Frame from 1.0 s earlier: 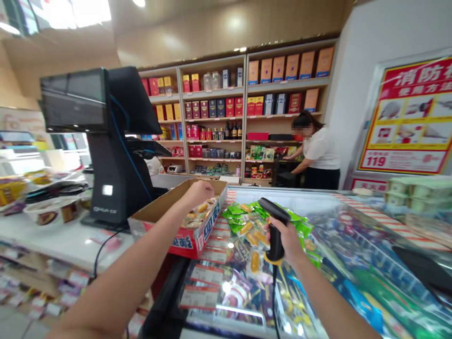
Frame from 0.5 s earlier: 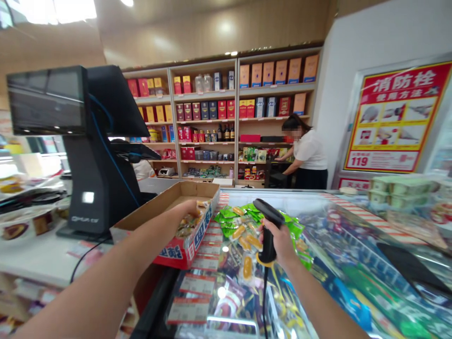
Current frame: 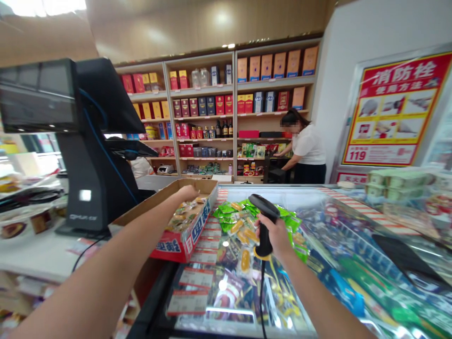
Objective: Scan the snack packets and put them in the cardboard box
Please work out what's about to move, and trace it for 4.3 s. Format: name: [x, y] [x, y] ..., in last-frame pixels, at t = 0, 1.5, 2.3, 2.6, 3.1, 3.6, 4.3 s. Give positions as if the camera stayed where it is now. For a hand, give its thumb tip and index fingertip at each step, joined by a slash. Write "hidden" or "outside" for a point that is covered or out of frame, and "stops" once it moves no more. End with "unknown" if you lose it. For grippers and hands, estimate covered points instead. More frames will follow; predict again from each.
black handheld barcode scanner: [265, 222] [252, 235] [266, 222] [264, 223] [263, 224] [262, 225] [252, 235]
small clear snack packet: hidden hidden hidden hidden hidden [217, 202] [225, 219]
left hand: [201, 192]/[197, 196] [232, 222]/[230, 211] [227, 225]/[232, 214] [200, 198]/[201, 198] [192, 221]/[191, 214] [224, 209]/[219, 198] [231, 228]/[229, 215]
right hand: [257, 214]/[258, 224] [243, 233]/[245, 241] [259, 214]/[259, 221] [257, 215]/[258, 223] [255, 217]/[256, 224] [254, 218]/[255, 227] [243, 231]/[246, 241]

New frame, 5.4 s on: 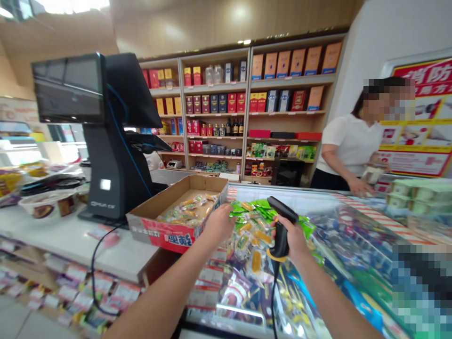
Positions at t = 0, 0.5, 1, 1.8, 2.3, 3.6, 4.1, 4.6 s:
black handheld barcode scanner: [282, 224] [280, 225] [278, 226] [267, 238] [265, 240] [276, 228] stops
small clear snack packet: hidden hidden [197, 194] [229, 216] [230, 218] hidden hidden hidden
right hand: [275, 215]/[276, 220] [273, 216]/[273, 221] [270, 217]/[271, 223] [257, 239]/[261, 243] [256, 242]/[259, 245] [269, 218]/[269, 225] [268, 219]/[268, 226] [267, 220]/[266, 229]

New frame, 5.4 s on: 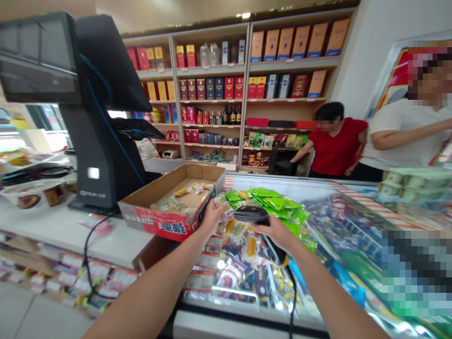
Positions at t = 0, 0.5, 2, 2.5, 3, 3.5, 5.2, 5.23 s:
black handheld barcode scanner: [262, 226] [261, 228] [277, 210] [276, 211] [274, 213] [266, 219] [271, 215] [271, 214]
small clear snack packet: hidden hidden hidden hidden [203, 179] [231, 204] [237, 210] [237, 210]
left hand: [231, 202]/[221, 204] [232, 202]/[219, 205] [191, 191]/[188, 188] [180, 208]/[179, 201] [211, 190]/[205, 179] [239, 213]/[231, 200] [235, 208]/[240, 205] [233, 203]/[237, 201]
right hand: [253, 228]/[257, 232] [251, 230]/[253, 233] [272, 202]/[273, 208] [271, 203]/[271, 208] [268, 204]/[268, 209] [258, 215]/[259, 223] [264, 207]/[263, 213] [265, 206]/[264, 213]

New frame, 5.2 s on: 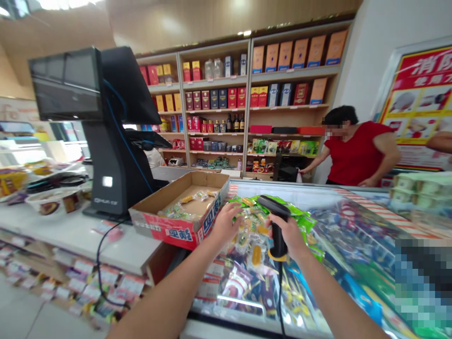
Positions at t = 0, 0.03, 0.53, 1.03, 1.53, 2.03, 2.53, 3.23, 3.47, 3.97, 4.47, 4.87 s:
black handheld barcode scanner: [275, 223] [276, 222] [280, 219] [278, 221] [277, 222] [266, 230] [265, 232] [283, 219] [282, 219] [277, 221] [275, 223] [278, 221]
red cardboard box: [185, 208] [185, 208] [185, 208] [185, 208] [185, 208] [185, 208] [185, 208] [185, 208] [185, 208] [179, 208] [170, 195] [179, 206]
small clear snack packet: hidden hidden hidden [195, 180] [237, 204] [234, 210] [235, 210] [244, 205] hidden hidden hidden hidden
right hand: [268, 214]/[268, 220] [269, 214]/[268, 220] [273, 212]/[272, 219] [271, 212]/[271, 220] [269, 215]/[268, 222] [256, 228]/[259, 236] [255, 230]/[258, 238] [277, 209]/[277, 214] [276, 210]/[275, 214] [270, 213]/[271, 218] [268, 214]/[269, 220] [271, 212]/[271, 218]

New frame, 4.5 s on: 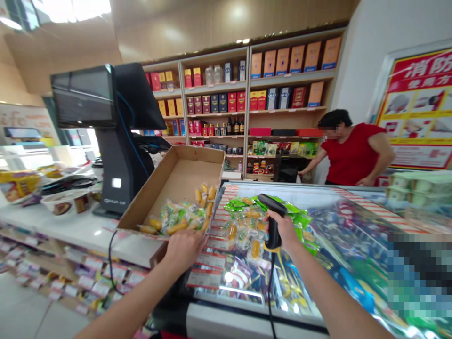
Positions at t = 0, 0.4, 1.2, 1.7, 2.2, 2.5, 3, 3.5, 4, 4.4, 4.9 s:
black handheld barcode scanner: [273, 218] [276, 217] [273, 217] [273, 218] [270, 220] [268, 222] [263, 227] [262, 228] [285, 213] [284, 213] [279, 215]
red cardboard box: [177, 193] [185, 203] [186, 208] stops
small clear snack packet: hidden hidden hidden [212, 181] [238, 219] [233, 209] [232, 207] [232, 208] [249, 208] hidden hidden
left hand: [205, 235]/[201, 238] [212, 232]/[207, 235] [211, 209]/[209, 207] [218, 189]/[213, 183] [241, 208]/[241, 209] [240, 210]/[235, 204] [240, 211]/[235, 204] [240, 211]/[236, 205] [251, 213]/[252, 208] [265, 209]/[271, 203] [202, 215]/[192, 209]
right hand: [266, 211]/[267, 216] [269, 208]/[269, 214] [266, 210]/[267, 219] [265, 211]/[267, 219] [263, 213]/[264, 222] [261, 215]/[261, 224] [252, 225]/[255, 232] [252, 225]/[254, 235] [279, 204]/[280, 209] [279, 203]/[281, 208] [273, 205]/[275, 211]

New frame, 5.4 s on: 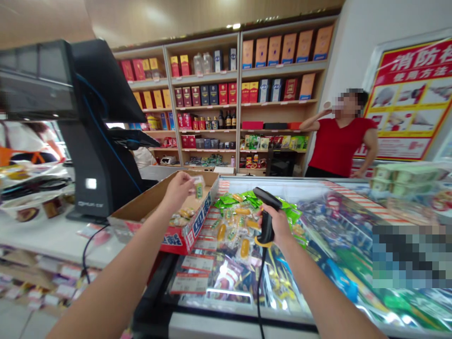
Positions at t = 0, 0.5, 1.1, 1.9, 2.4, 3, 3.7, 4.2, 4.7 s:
black handheld barcode scanner: [267, 214] [258, 220] [252, 226] [266, 215] [269, 212] [266, 213] [264, 215] [264, 215] [253, 225]
small clear snack packet: [198, 187] [225, 208] [224, 208] [230, 207] [246, 194] hidden hidden hidden hidden
small clear snack packet: hidden hidden hidden hidden hidden hidden [195, 187] [234, 214] [224, 207]
left hand: [197, 180]/[190, 181] [227, 202]/[225, 203] [225, 203]/[225, 202] [230, 199]/[228, 199] [253, 189]/[250, 189] [197, 196]/[201, 193] [199, 194]/[193, 190] [236, 207]/[237, 209] [233, 213]/[227, 202]
right hand: [261, 204]/[262, 209] [249, 214]/[250, 223] [243, 224]/[245, 228] [259, 206]/[259, 212] [263, 204]/[263, 209] [258, 205]/[260, 212] [257, 207]/[258, 212] [258, 207]/[258, 212] [243, 220]/[246, 228]

